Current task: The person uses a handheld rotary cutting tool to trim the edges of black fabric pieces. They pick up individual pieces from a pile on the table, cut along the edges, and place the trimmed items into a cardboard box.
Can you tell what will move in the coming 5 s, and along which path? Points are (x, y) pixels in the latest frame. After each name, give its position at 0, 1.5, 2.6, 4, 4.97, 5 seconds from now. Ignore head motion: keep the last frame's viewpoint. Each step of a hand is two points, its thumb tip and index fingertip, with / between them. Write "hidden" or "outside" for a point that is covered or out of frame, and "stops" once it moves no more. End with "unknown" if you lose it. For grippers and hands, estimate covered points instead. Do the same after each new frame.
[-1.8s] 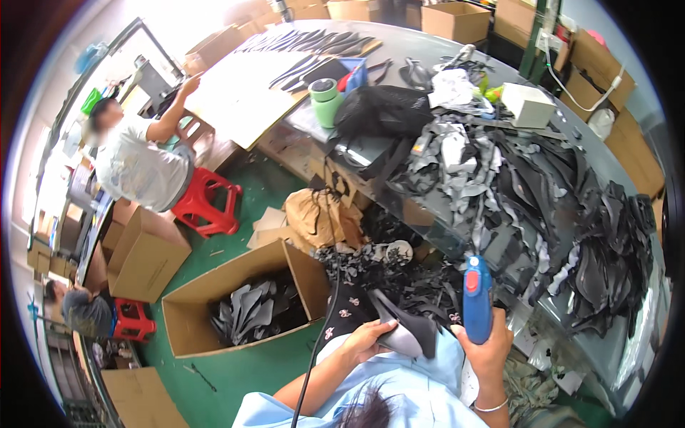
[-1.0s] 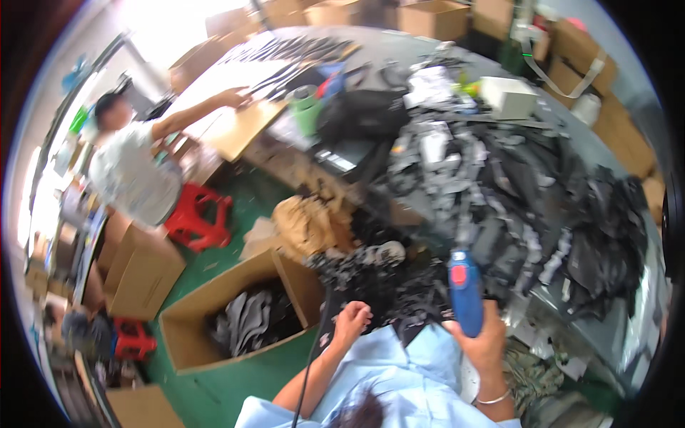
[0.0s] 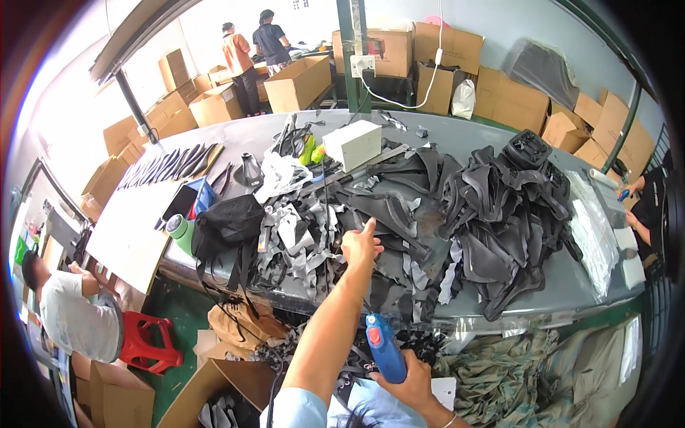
blue handheld electric cutter: (385, 349) (421, 261) (346, 306) (327, 336) stops
black fabric piece: (383, 214) (366, 272) (313, 372) (308, 402) (294, 403) (294, 402)
left hand: (369, 222)/(365, 233) (345, 283)/(353, 277) (301, 371)/(316, 365) (331, 381)/(334, 367) (324, 396)/(328, 371) (323, 394)/(328, 371)
right hand: (371, 376)/(395, 359) (401, 295)/(412, 275) (349, 339)/(367, 314) (327, 377)/(342, 339) (343, 384)/(336, 352) (342, 383)/(333, 349)

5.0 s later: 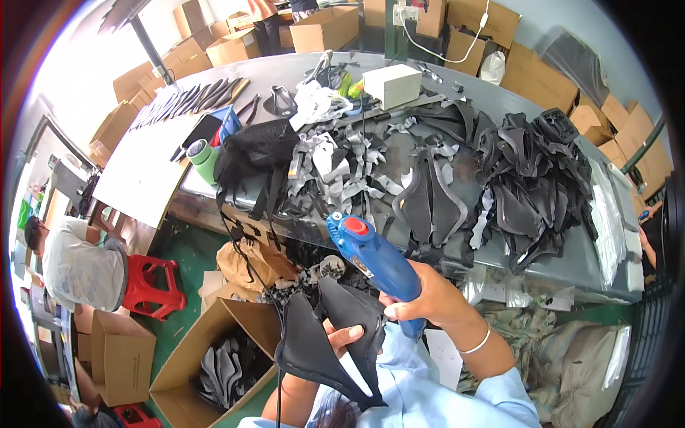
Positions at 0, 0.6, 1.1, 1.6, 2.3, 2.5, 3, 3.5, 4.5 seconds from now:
blue handheld electric cutter: (377, 260) (356, 275) (379, 249) (397, 234) (416, 227) (411, 227) (388, 241) (406, 249) (389, 256)
black fabric piece: (330, 337) (336, 338) (329, 323) (375, 312) (360, 308) (358, 312) (352, 312) (355, 314) (359, 324)
left hand: (359, 328)/(362, 304) (359, 319)/(357, 298) (303, 304)/(336, 293) (332, 338)/(329, 286) (319, 307)/(328, 298) (312, 304)/(321, 291) (323, 311)/(327, 292) (312, 305)/(309, 298) (333, 329)/(330, 304)
right hand: (386, 314)/(376, 277) (371, 307)/(379, 273) (393, 304)/(381, 275) (407, 283)/(400, 259) (416, 269)/(417, 250) (408, 269)/(412, 251) (379, 284)/(402, 251) (399, 293)/(410, 268) (390, 297)/(397, 275)

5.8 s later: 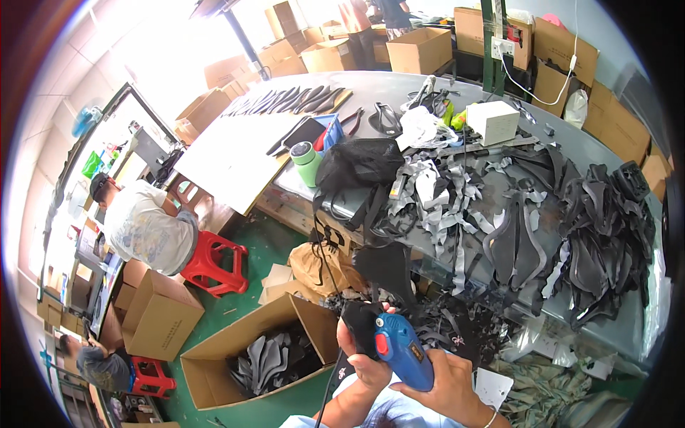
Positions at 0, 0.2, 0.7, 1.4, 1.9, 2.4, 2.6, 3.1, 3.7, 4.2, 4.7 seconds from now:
blue handheld electric cutter: (405, 351) (404, 351) (454, 285) (505, 268) (494, 276) (435, 338) (432, 339) (430, 341) (424, 346) (426, 346) (415, 355)
black fabric piece: (375, 294) (375, 294) (411, 349) (391, 334) (386, 349) (316, 312) (318, 316) (330, 331) (318, 343) (309, 300) (342, 310)
left hand: (348, 365)/(342, 309) (348, 365)/(348, 311) (388, 331)/(394, 326) (376, 328)/(410, 302) (392, 338)/(420, 306) (338, 301)/(360, 285) (350, 309)/(360, 287) (361, 319)/(367, 296) (372, 320)/(365, 295) (384, 324)/(390, 304) (409, 324)/(414, 306)
right hand: (393, 389)/(424, 356) (392, 391)/(424, 357) (429, 341)/(459, 306) (462, 323)/(484, 293) (450, 312)/(489, 293) (435, 371)/(455, 343) (435, 372)/(453, 345) (433, 376)/(451, 347) (424, 378)/(443, 352) (436, 375)/(450, 350) (419, 391)/(437, 361)

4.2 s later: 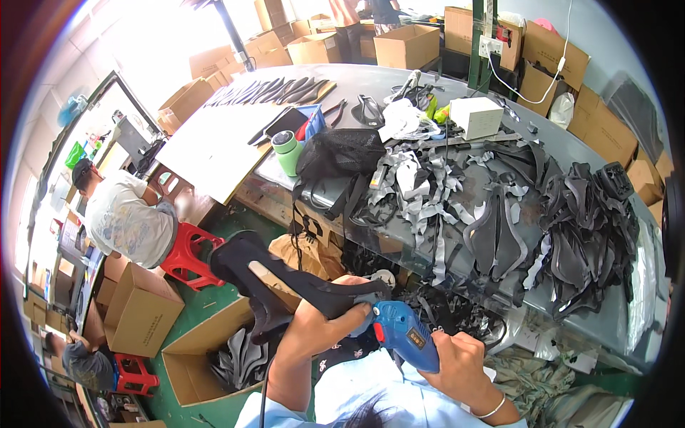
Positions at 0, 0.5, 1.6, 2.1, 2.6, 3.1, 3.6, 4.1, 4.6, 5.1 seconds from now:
blue handheld electric cutter: (407, 335) (396, 343) (425, 324) (419, 332) (431, 332) (417, 340) (404, 343) (410, 336) (405, 337) (403, 330)
black fabric piece: (287, 287) (321, 298) (321, 318) (319, 327) (306, 291) (294, 288) (305, 285) (331, 289) (331, 303) (330, 303)
left hand: (363, 311)/(370, 291) (388, 312)/(393, 294) (358, 279)/(352, 259) (373, 299)/(371, 279) (375, 303)/(382, 289) (379, 317)/(390, 300) (384, 319)/(389, 291) (320, 287)/(306, 256) (344, 304)/(323, 275) (352, 301)/(344, 272)
right hand: (418, 364)/(431, 338) (402, 381)/(418, 349) (413, 366)/(440, 333) (422, 365)/(438, 337) (444, 361)/(454, 339) (434, 364)/(445, 345) (416, 373)/(429, 348) (419, 364)/(432, 339) (407, 370)/(421, 342) (410, 363)/(425, 335)

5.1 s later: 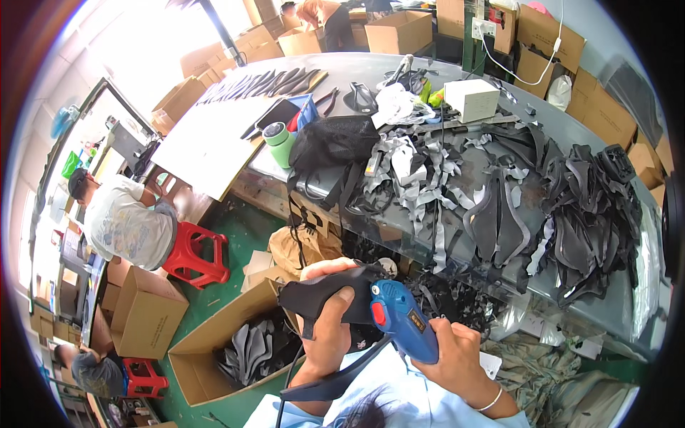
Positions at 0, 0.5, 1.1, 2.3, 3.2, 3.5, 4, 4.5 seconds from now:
blue handheld electric cutter: (405, 321) (404, 326) (434, 279) (430, 308) (443, 304) (455, 296) (458, 293) (440, 299)
black fabric piece: (326, 297) (345, 295) (407, 345) (340, 264) (363, 285) (367, 333) (255, 345) (255, 344)
left hand: (348, 294)/(339, 264) (368, 304)/(377, 277) (415, 340)/(430, 315) (343, 289)/(353, 264) (388, 314)/(391, 302) (374, 339)/(380, 341) (254, 359)/(259, 357) (409, 295)/(410, 295)
right hand: (412, 355)/(428, 326) (415, 357)/(431, 332) (424, 324)/(445, 294) (427, 343)/(449, 317) (431, 337)/(455, 315) (444, 332)/(465, 310) (446, 326)/(465, 307) (432, 331)/(456, 310)

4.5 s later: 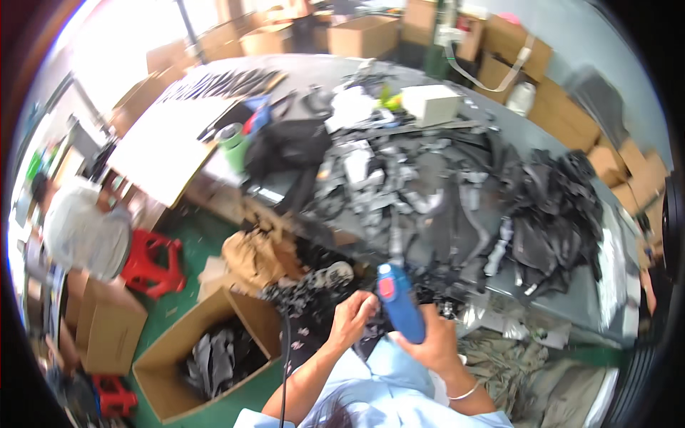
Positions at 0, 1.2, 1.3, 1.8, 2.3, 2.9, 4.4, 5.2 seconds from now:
blue handheld electric cutter: (400, 304) (448, 273) (438, 282) (431, 286) (361, 331) (397, 296) (366, 331) (375, 329)
black fabric piece: (458, 225) (398, 309) (392, 329) (349, 301) (329, 275) (360, 313) (263, 334) (244, 321)
left hand: (368, 300)/(369, 300) (379, 318)/(365, 292) (375, 310)/(362, 280) (325, 295)/(322, 280) (312, 307)/(304, 295) (350, 324)/(342, 299) (276, 317)/(275, 277) (290, 303)/(298, 276)
right hand: (394, 336)/(417, 314) (427, 311)/(447, 290) (424, 321)/(440, 297) (402, 334)/(432, 306) (360, 368)/(383, 341) (376, 343)/(407, 307) (360, 372)/(386, 339) (381, 361)/(400, 334)

